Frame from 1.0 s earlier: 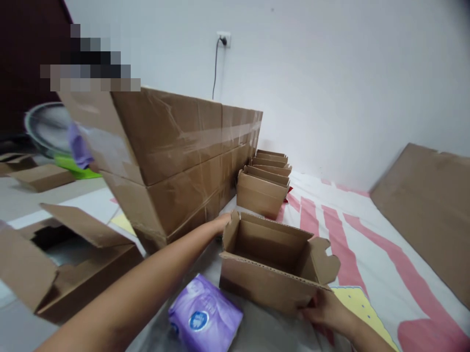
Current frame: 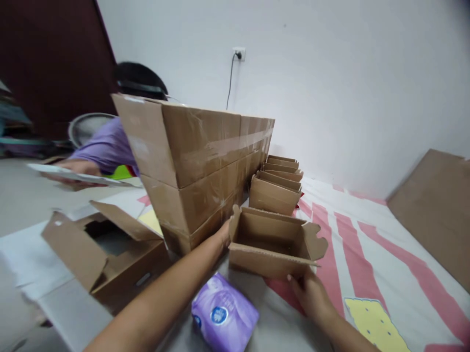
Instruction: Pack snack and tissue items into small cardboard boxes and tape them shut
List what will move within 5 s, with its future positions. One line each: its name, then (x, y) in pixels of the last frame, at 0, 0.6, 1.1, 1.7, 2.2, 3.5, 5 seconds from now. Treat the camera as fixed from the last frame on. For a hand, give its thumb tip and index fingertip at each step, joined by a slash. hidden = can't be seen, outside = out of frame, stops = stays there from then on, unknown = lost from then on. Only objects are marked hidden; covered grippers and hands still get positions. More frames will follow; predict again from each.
small open cardboard box: (272, 244) (266, 226) (265, 222) stops
purple tissue pack: (224, 314) (224, 314) (224, 314) (240, 295) (249, 285) (254, 249) (250, 251)
left hand: (240, 211)/(243, 216) (236, 237)/(230, 234) (235, 238)/(232, 228) (230, 247)/(232, 243) (236, 249)/(237, 248) (243, 253)/(240, 237) (223, 284)/(227, 262)
right hand: (292, 274)/(294, 273) (281, 255)/(283, 268) (269, 298)/(269, 279) (261, 319)/(255, 284) (266, 310)/(264, 275) (266, 265)/(275, 240) (247, 310)/(250, 280)

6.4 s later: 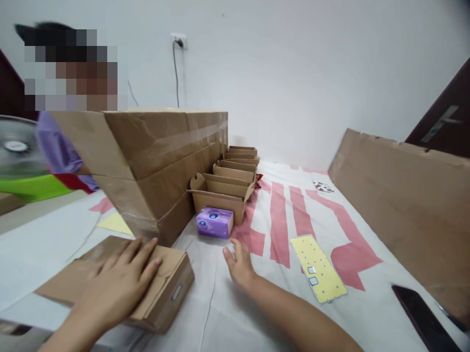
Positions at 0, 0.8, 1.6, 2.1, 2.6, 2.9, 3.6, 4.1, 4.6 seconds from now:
small cardboard box with flaps: (132, 284) (224, 297) (238, 293) (236, 295) (240, 299) (236, 293) (234, 296) (230, 303) (232, 299)
green utility knife: hidden hidden hidden hidden hidden (326, 346) (290, 264) (204, 263) (247, 255)
left hand: (157, 259)/(158, 243) outside/(252, 282) (198, 279)/(214, 253) (191, 271)/(211, 247) (189, 282)/(208, 256) (191, 275)/(208, 254) stops
right hand: (221, 255)/(226, 242) (256, 341)/(251, 293) unknown

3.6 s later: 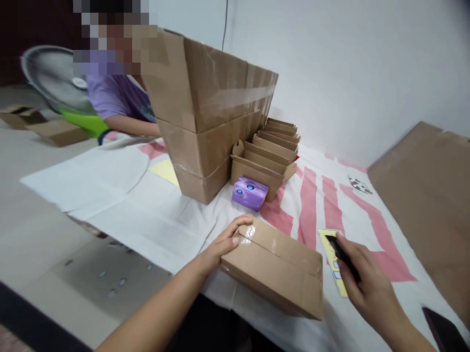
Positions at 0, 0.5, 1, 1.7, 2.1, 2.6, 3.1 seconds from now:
green utility knife: (344, 258) (255, 230) (304, 238) (348, 311) stops
right hand: (341, 263)/(336, 237) (267, 241)/(247, 226) (280, 247)/(269, 246) (343, 311)/(324, 291) (339, 279)/(329, 266) (264, 231)/(260, 228) (254, 227)/(254, 231)

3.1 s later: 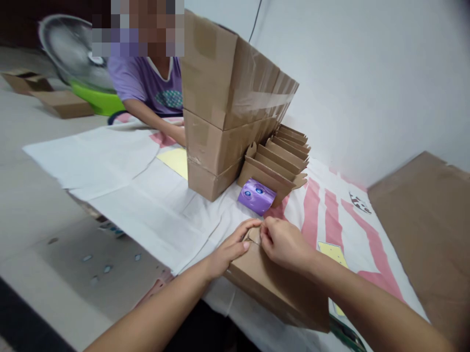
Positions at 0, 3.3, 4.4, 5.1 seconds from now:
small cardboard box with flaps: (278, 279) (256, 270) (258, 272) (267, 276)
small clear tape piece: (259, 236) hidden (345, 297) (339, 304)
left hand: (249, 243)/(260, 223) (206, 265)/(237, 261) (211, 269)/(235, 261) (226, 273)/(244, 265)
right hand: (264, 233)/(263, 237) (316, 308)/(312, 303) (343, 296)/(347, 294) (361, 298)/(355, 291)

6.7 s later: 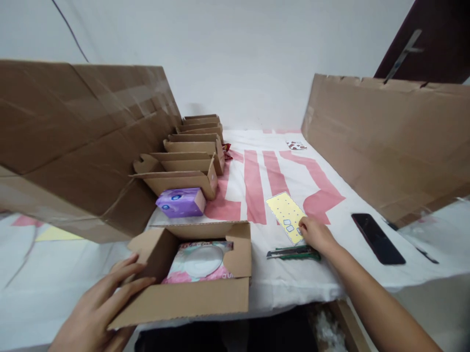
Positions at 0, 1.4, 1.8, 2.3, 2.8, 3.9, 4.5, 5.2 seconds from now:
small cardboard box with flaps: (195, 270) (194, 270) (195, 270) (197, 268) (188, 274) (201, 282) (179, 290) (115, 253)
pink wet wipes pack: (200, 262) (200, 262) (200, 262) (200, 262) (200, 262) (237, 263) (217, 273) (181, 152)
small clear tape piece: hidden (269, 236) (296, 221) hidden hidden hidden hidden hidden
left hand: (127, 313)/(152, 285) (127, 304)/(153, 284) (127, 304)/(153, 284) (145, 303)/(167, 279) (188, 316)/(200, 297) (211, 302)/(207, 301) (158, 302)/(173, 303) (142, 146)/(150, 129)
right hand: (302, 228)/(300, 228) (273, 235)/(274, 231) (298, 222)/(299, 218) (283, 216)/(283, 211) (246, 286)/(217, 253) (227, 258)/(216, 254) (232, 285)/(217, 256) (190, 132)/(202, 135)

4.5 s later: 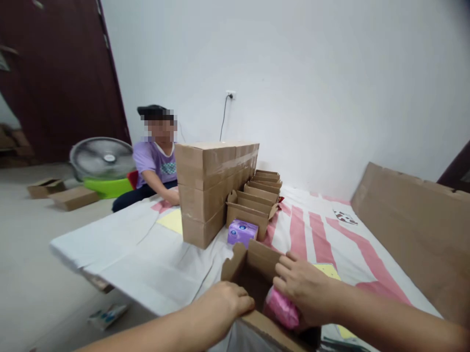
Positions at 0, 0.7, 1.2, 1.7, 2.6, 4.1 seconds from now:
small cardboard box with flaps: (268, 298) (250, 251) stops
pink wet wipes pack: (283, 306) (284, 204) (273, 201) (297, 279) (238, 298) (239, 278)
left hand: (238, 305)/(246, 314) (272, 198)/(266, 185) (270, 189)/(269, 191) unknown
right hand: (292, 328)/(282, 291) (296, 197)/(294, 197) (278, 199)/(279, 195) (307, 289)/(299, 267) (253, 290)/(263, 263) (258, 288)/(260, 269)

